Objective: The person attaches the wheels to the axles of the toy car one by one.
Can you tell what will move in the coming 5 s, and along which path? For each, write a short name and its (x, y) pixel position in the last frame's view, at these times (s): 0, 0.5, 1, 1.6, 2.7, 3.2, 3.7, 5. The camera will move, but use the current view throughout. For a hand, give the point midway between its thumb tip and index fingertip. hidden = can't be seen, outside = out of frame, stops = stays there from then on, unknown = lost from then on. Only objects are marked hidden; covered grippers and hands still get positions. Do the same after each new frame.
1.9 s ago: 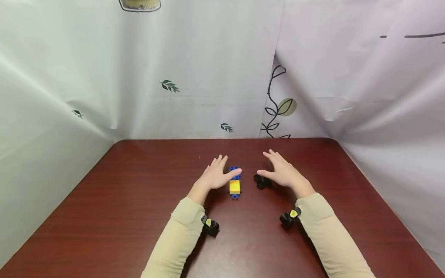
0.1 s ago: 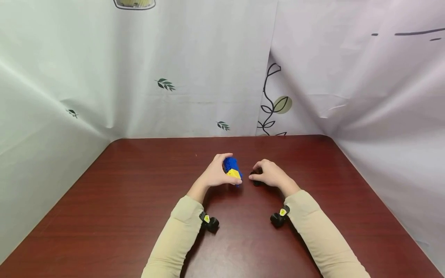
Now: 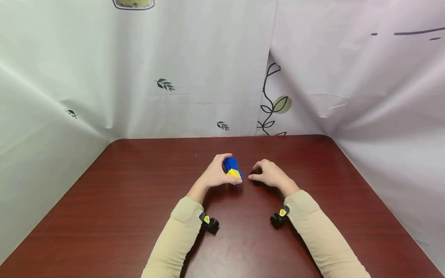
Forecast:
black toy wheel: (254, 174) (255, 174) (257, 173) (255, 164) (251, 161) (247, 164) (245, 166) (245, 167)
right hand: (249, 175) (250, 177) (252, 176) (250, 165) (249, 162) (245, 166) (243, 169) (239, 162)

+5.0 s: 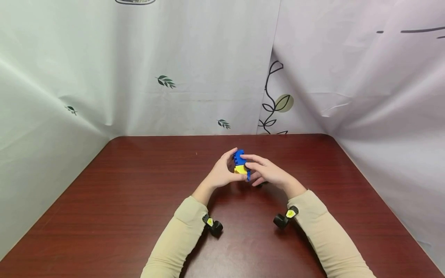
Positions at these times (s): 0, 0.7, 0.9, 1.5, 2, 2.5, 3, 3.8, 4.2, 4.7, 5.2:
right hand: (241, 161) (240, 162) (240, 162) (241, 160) (242, 157) (242, 157) (244, 156) (244, 157) (246, 161) (251, 159) (256, 159)

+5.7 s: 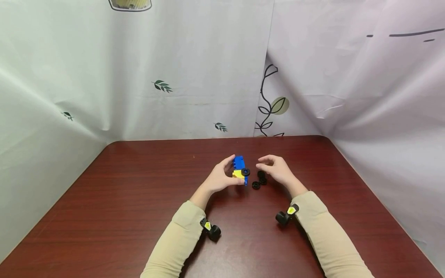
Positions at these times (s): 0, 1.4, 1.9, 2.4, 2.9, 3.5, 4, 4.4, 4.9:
black toy wheel: (261, 175) (261, 174) (262, 173) (261, 168) (259, 162) (259, 159) (259, 158) (257, 158) (254, 157)
right hand: (256, 164) (257, 175) (258, 174) (257, 169) (255, 164) (254, 161) stops

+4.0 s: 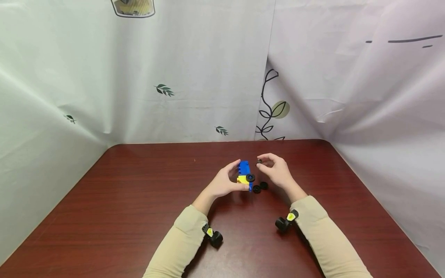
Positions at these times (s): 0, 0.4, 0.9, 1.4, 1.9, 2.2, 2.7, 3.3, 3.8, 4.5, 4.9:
black toy wheel: (250, 178) (251, 178) (251, 178) (253, 180) (253, 182) (255, 182) stops
black toy wheel: (260, 161) (258, 162) (255, 160) stops

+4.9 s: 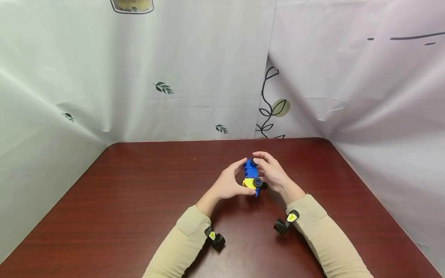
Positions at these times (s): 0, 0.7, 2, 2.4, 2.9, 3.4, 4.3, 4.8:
blue and yellow toy car: (252, 178) (251, 179) (251, 177) (250, 175) (249, 173) (248, 171) (242, 169) (244, 170)
black toy wheel: (258, 182) (257, 183) (257, 182) (255, 182) (255, 183) (250, 183) stops
black toy wheel: (254, 161) (253, 162) (253, 162) (252, 161) (253, 161) (251, 162) (250, 169) (250, 173)
right hand: (251, 157) (251, 159) (252, 155) (251, 157) (251, 156) (249, 157) (241, 163) (244, 159)

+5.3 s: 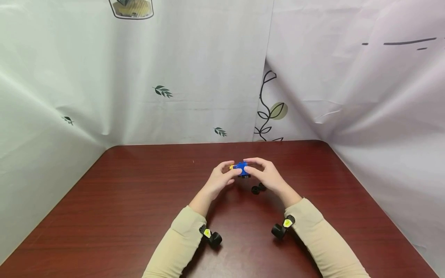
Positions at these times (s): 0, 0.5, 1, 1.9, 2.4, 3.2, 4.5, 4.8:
blue and yellow toy car: (241, 169) (238, 170) (237, 172) (237, 181) (239, 183) (239, 184) (242, 180) (243, 179)
black toy wheel: (256, 190) (256, 190) (256, 190) (256, 190) (255, 189) (254, 177) (255, 167) (254, 167)
left hand: (234, 166) (234, 166) (234, 168) (234, 178) (235, 181) (236, 182) (238, 178) (239, 178)
right hand: (242, 165) (240, 170) (242, 170) (250, 188) (250, 192) (249, 177) (251, 168) (251, 168)

